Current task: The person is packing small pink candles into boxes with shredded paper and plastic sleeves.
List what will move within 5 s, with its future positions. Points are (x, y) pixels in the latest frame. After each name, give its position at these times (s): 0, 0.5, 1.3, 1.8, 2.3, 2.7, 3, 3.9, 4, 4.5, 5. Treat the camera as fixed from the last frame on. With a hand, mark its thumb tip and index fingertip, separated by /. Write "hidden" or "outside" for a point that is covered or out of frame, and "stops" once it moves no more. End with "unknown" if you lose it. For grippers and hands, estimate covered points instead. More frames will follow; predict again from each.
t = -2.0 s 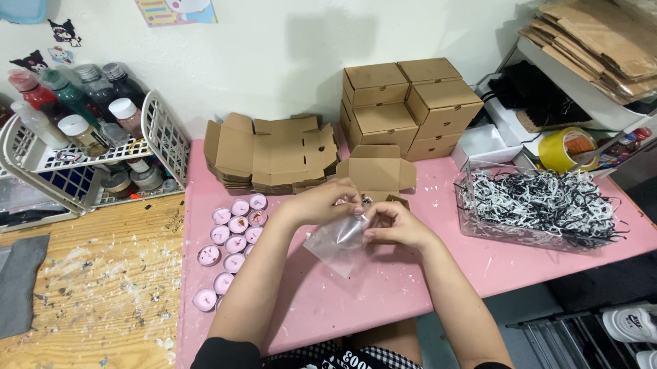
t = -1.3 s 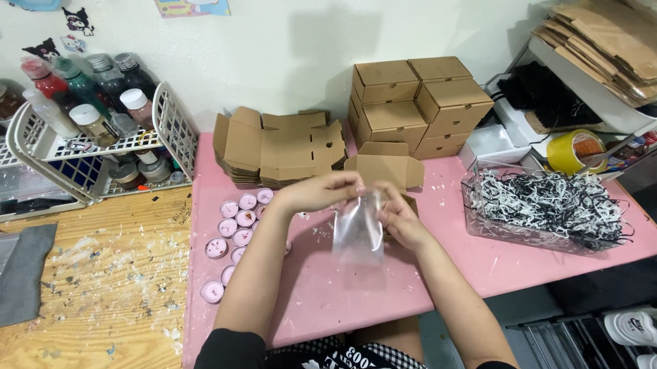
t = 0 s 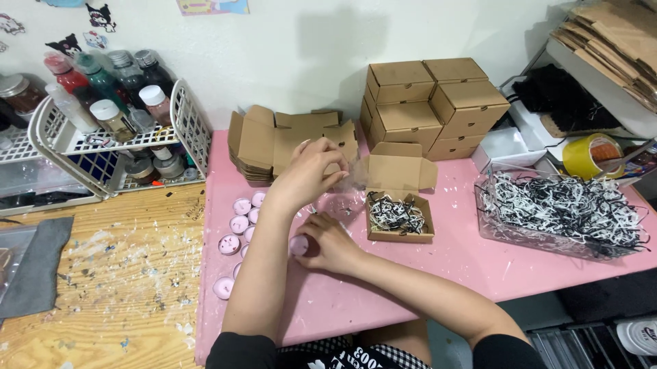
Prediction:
clear plastic sleeve: (347, 193) (364, 198) (382, 184) (393, 171) (395, 175) (391, 203) (391, 215) (394, 215) (394, 217) (402, 195) (397, 190)
pink tealight candle: (299, 245) (369, 167) (381, 195) (406, 181) (407, 184) (406, 207) (406, 216) (405, 216) (404, 219) (413, 199) (407, 191)
small brown cardboard box: (399, 208) (399, 208) (399, 208) (399, 208) (399, 208) (399, 208) (399, 208) (411, 200) (412, 200) (430, 177) (414, 182)
left hand: (345, 177)/(342, 170) (357, 204)/(359, 198) (372, 175)/(370, 168) (387, 181)/(385, 167) (380, 175)/(383, 174) (383, 196)/(370, 189) (375, 210)/(357, 188) (380, 237)/(371, 195) (380, 243)/(373, 194) (397, 213)/(367, 140) (392, 203)/(371, 159)
right hand: (301, 261)/(299, 235) (380, 180)/(359, 161) (397, 201)/(387, 184) (423, 174)/(419, 160) (422, 177)/(417, 165) (417, 201)/(411, 189) (409, 206)/(410, 197) (417, 190)/(416, 194) (415, 192)/(415, 196) (433, 177)/(440, 162) (442, 172)/(425, 166)

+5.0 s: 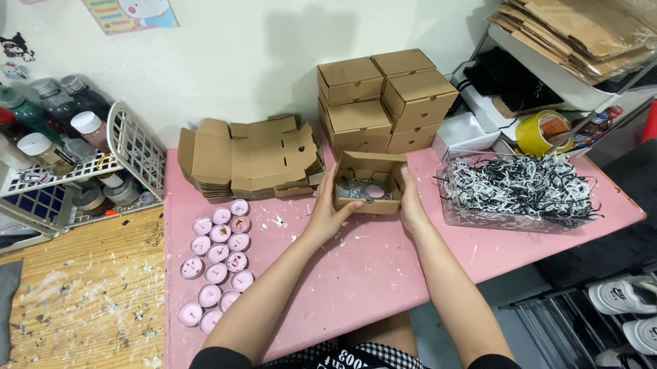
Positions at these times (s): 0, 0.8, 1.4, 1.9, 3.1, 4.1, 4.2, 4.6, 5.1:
small brown cardboard box: (370, 184) (362, 188) (361, 188) (360, 178) (366, 94) stops
left hand: (360, 205)/(334, 163) (356, 204)/(328, 171) (347, 195)/(341, 182) (356, 202)/(346, 178) (351, 118)/(330, 107) (347, 120)/(327, 109) (347, 120)/(327, 109) (347, 117)/(328, 107) (356, 131)/(330, 114)
right hand: (406, 168)/(391, 163) (390, 176)/(383, 165) (376, 200)/(374, 181) (379, 201)/(377, 175) (412, 121)/(442, 94) (425, 118)/(449, 101) (423, 118)/(450, 99) (422, 119)/(452, 97) (415, 130)/(429, 116)

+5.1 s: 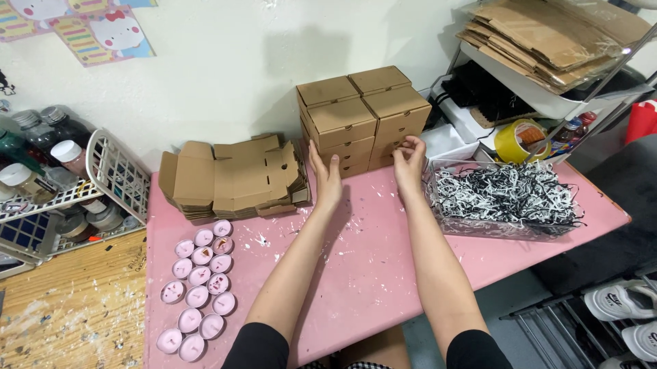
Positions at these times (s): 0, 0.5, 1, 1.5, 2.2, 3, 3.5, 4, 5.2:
small brown cardboard box: (232, 171) (232, 171) (232, 171) (232, 171) (236, 171) (274, 205) (348, 176) (351, 186) (355, 198)
left hand: (335, 155)/(310, 140) (332, 154)/(310, 135) (285, 194)/(274, 181) (288, 198)/(277, 191) (273, 173)/(269, 172) (216, 153)/(225, 171) (350, 203)/(321, 137) (323, 202)/(300, 172) (347, 278)/(326, 181)
right hand: (396, 151)/(408, 136) (378, 155)/(404, 122) (306, 207)/(299, 197) (305, 219)/(293, 197) (304, 222)/(289, 197) (331, 196)/(307, 168) (396, 176)/(400, 155) (421, 178)/(420, 169) (379, 217)/(382, 175)

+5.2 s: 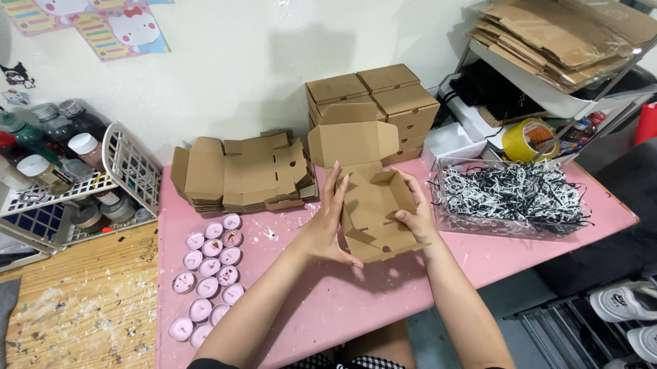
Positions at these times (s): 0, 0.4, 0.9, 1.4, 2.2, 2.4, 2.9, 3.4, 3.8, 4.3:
small brown cardboard box: (370, 195) (366, 191) (358, 184) (358, 177) (356, 198) (355, 197) (365, 183) (370, 205) (367, 209) (364, 205)
left hand: (361, 274)/(342, 177) (368, 245)/(350, 186) (349, 216)/(334, 176) (346, 210)/(325, 175) (340, 212)/(328, 190) (337, 210)/(330, 192) (343, 211)/(326, 180) (356, 216)/(345, 202) (341, 199)/(334, 192) (337, 195)/(332, 187)
right hand: (393, 215)/(396, 173) (412, 208)/(390, 171) (408, 205)/(387, 168) (396, 208)/(391, 166) (370, 210)/(369, 201) (368, 212)/(366, 203) (405, 183)/(405, 167) (392, 200)/(391, 179) (391, 191)/(388, 184) (385, 196)/(393, 179)

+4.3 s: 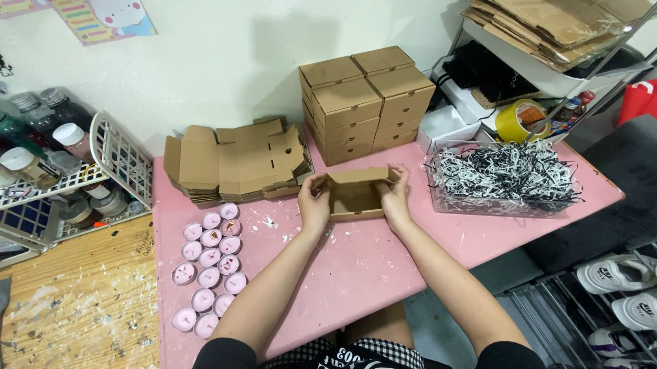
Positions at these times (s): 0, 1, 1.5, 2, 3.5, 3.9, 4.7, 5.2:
small brown cardboard box: (357, 193) (355, 189) (361, 187) (371, 205) stops
bunch of black and white shredded paper: hidden hidden hidden (469, 167) (405, 128) (380, 188) (371, 223) (364, 223)
left hand: (328, 184)/(324, 176) (322, 182)/(305, 163) (379, 226)/(386, 207) (430, 211)/(426, 173) (399, 132)/(405, 120) (374, 185)/(385, 174) (366, 215)/(368, 209) (354, 201)/(346, 192)
right hand: (377, 184)/(384, 166) (381, 182)/(393, 161) (451, 180)/(465, 151) (472, 173)/(469, 167) (469, 182)/(463, 172) (397, 219)/(406, 144) (387, 216)/(383, 207) (371, 227)/(371, 222)

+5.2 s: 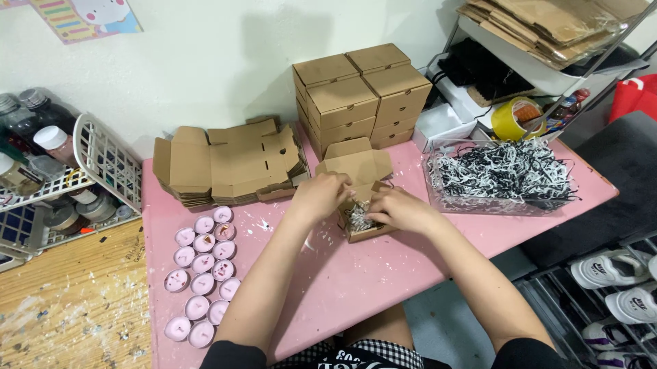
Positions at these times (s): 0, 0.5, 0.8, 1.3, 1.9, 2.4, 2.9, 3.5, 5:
bunch of black and white shredded paper: (360, 216) (366, 219) (369, 218) (381, 212) (376, 208) (373, 217) stops
clear plastic sleeve: hidden hidden hidden hidden hidden (448, 82) (351, 180) (350, 175) (333, 230)
left hand: (350, 195)/(342, 186) (349, 194)/(361, 182) (353, 201)/(357, 188) (361, 216)/(364, 211) (357, 212)/(365, 200) (372, 187)/(359, 188) (345, 165)/(342, 161) (338, 162)/(326, 154) (348, 194)/(352, 185)
right hand: (367, 221)/(366, 216) (362, 212)/(360, 204) (368, 211)/(361, 186) (407, 178)/(402, 170) (433, 134)/(441, 122) (450, 91)/(454, 88) (393, 160)/(372, 154) (364, 185)/(367, 172) (358, 203)/(358, 203)

